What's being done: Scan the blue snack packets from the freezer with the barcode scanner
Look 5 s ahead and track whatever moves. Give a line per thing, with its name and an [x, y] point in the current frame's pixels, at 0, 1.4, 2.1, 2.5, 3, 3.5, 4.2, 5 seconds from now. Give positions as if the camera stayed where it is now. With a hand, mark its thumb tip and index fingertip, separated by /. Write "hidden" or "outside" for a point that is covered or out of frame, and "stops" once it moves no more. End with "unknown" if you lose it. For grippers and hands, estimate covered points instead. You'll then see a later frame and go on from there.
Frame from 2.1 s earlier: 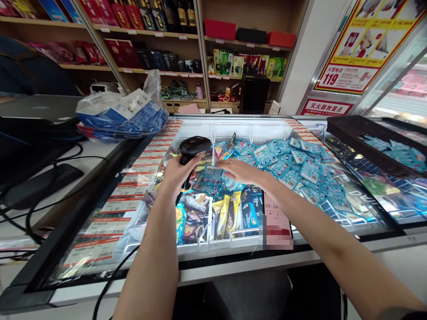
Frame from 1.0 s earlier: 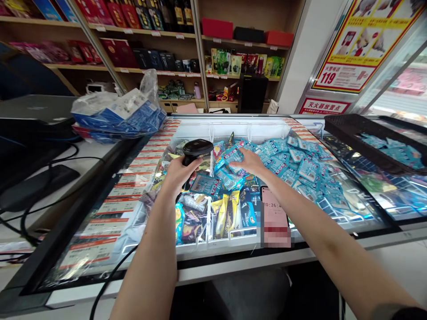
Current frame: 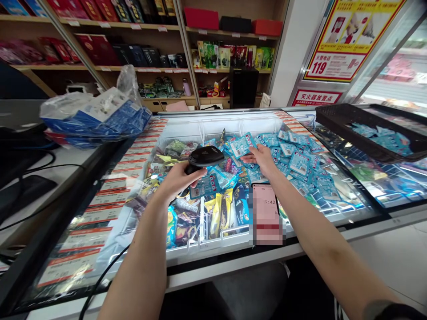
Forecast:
black and yellow barcode scanner: [203, 160] [179, 155] [178, 155] [194, 158] [205, 161] [206, 161] stops
blue snack packet: [241, 147] [232, 149] [232, 149] hidden hidden hidden hidden hidden
blue snack packet: [203, 186] [203, 186] [210, 175] [241, 151] [243, 150] [244, 150] [245, 149] [247, 148]
left hand: [208, 172]/[200, 178] [189, 161]/[185, 164] [186, 162]/[183, 165] [200, 168]/[193, 174] [209, 173]/[202, 178] [210, 174]/[203, 180] [211, 175]/[202, 181] [213, 173]/[206, 175]
right hand: [248, 147]/[254, 148] [234, 156]/[232, 156] [216, 182]/[215, 166] [248, 152]/[250, 143] [252, 150]/[253, 142] [253, 149]/[253, 141] [256, 147]/[256, 138] [258, 148]/[258, 139]

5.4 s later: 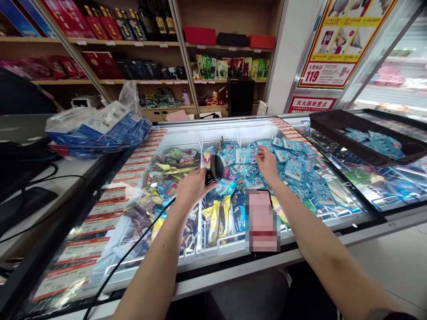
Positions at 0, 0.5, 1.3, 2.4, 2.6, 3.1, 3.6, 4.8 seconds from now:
black and yellow barcode scanner: [214, 170] [221, 167] [227, 171] [216, 169] [214, 165] [282, 151] [278, 160] [268, 161]
blue snack packet: [245, 156] [247, 160] [247, 160] [247, 160] [247, 160] [247, 160] [237, 153] [214, 153]
left hand: [218, 183]/[208, 175] [223, 176]/[206, 151] [224, 173]/[226, 178] [213, 191]/[204, 174] [216, 179]/[207, 173] [243, 170]/[241, 161] [244, 160]/[241, 148] [215, 158]/[208, 159]
right hand: [256, 155]/[256, 147] [252, 152]/[258, 136] [259, 163]/[249, 171] [251, 158]/[243, 190] [236, 174]/[238, 191] [277, 156]/[273, 152] [280, 162]/[272, 162] [269, 172]/[269, 172]

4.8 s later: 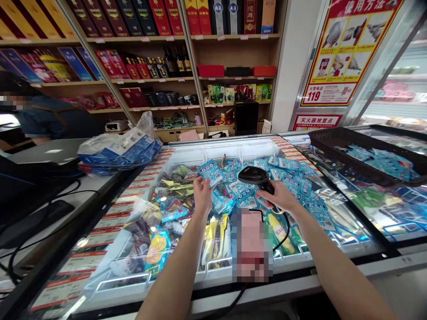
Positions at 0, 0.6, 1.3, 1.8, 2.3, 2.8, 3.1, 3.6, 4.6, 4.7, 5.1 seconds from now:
black and yellow barcode scanner: [258, 182] [255, 185] [263, 182] [263, 180] [261, 181] [260, 180] [253, 177] [251, 178] [245, 180] [245, 181] [254, 179]
blue snack packet: [210, 172] [209, 172] [176, 180] [179, 186] [185, 185] [185, 186] [185, 186] [185, 186] [185, 186] [185, 186] hidden
blue snack packet: hidden hidden hidden hidden hidden [227, 174] [218, 177] [210, 172] [211, 173] [211, 173] [190, 180]
left hand: [209, 178]/[204, 179] [208, 178]/[203, 179] [171, 184]/[167, 181] [173, 187]/[173, 182] [181, 183]/[179, 178] [229, 179]/[227, 172] [222, 178]/[215, 175] [208, 174]/[203, 173] [211, 175]/[208, 172] [212, 175]/[208, 172] [189, 183]/[185, 178]
right hand: [258, 193]/[260, 193] [256, 197]/[256, 196] [261, 184]/[261, 185] [261, 184]/[261, 184] [260, 186]/[261, 187] [257, 183]/[257, 187] [249, 180]/[251, 183] [248, 181]/[250, 183] [244, 188]/[245, 189] [245, 188]/[246, 188] [253, 184]/[253, 185]

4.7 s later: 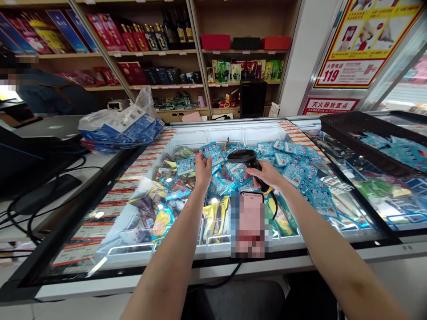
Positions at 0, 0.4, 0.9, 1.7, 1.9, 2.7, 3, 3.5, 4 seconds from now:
black and yellow barcode scanner: [247, 163] [256, 162] [259, 163] [257, 162] [257, 162] [255, 164] stops
blue snack packet: [211, 154] [191, 160] [190, 170] stops
blue snack packet: hidden hidden [243, 173] [239, 174] [232, 170] [210, 156] [210, 156] [213, 157] [199, 153]
left hand: [212, 156]/[209, 153] [189, 163]/[185, 158] [235, 174]/[241, 162] [241, 182]/[240, 167] [236, 174]/[230, 165] [212, 160]/[208, 159] [213, 160]/[208, 160] [215, 160]/[210, 160] [196, 160]/[193, 157]
right hand: [246, 170]/[247, 171] [254, 167]/[254, 168] [257, 167]/[258, 168] [256, 167]/[257, 169] [256, 167]/[257, 169] [254, 170]/[254, 172] stops

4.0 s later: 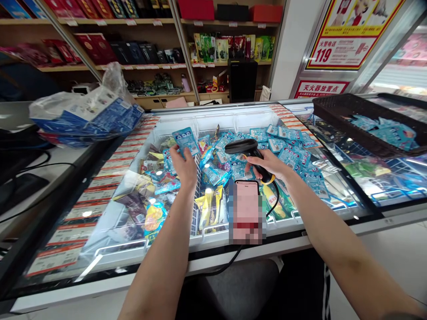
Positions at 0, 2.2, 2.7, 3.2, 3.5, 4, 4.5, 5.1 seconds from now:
black and yellow barcode scanner: [247, 152] [250, 151] [247, 152] [249, 151] [251, 149] [257, 145] stops
blue snack packet: hidden hidden hidden [199, 147] [185, 147] [183, 153] stops
blue snack packet: hidden hidden hidden hidden hidden [232, 149] [233, 148] [221, 151]
right hand: [247, 159]/[245, 160] [249, 156]/[248, 158] [249, 160]/[247, 161] [250, 158]/[247, 159] [250, 156]/[248, 158] [254, 149]/[254, 151] stops

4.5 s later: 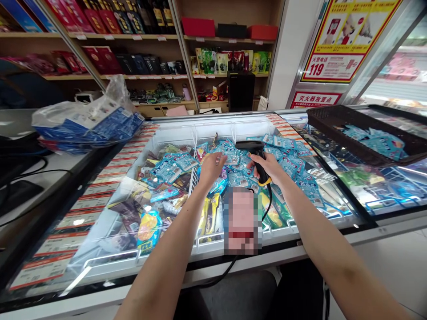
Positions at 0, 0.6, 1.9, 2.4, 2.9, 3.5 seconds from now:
black and yellow barcode scanner: [254, 153] [253, 153] [245, 159] [247, 157] stops
blue snack packet: [230, 157] [218, 160] [202, 152] [192, 150] [182, 161] [179, 162]
left hand: [226, 156]/[225, 156] [219, 158]/[213, 157] [201, 156]/[197, 152] [191, 155]/[188, 150] [199, 163]/[196, 156] [215, 152]/[216, 146]
right hand: [250, 156]/[251, 159] [250, 156]/[251, 161] [245, 167]/[245, 168] [247, 163]/[246, 164] stops

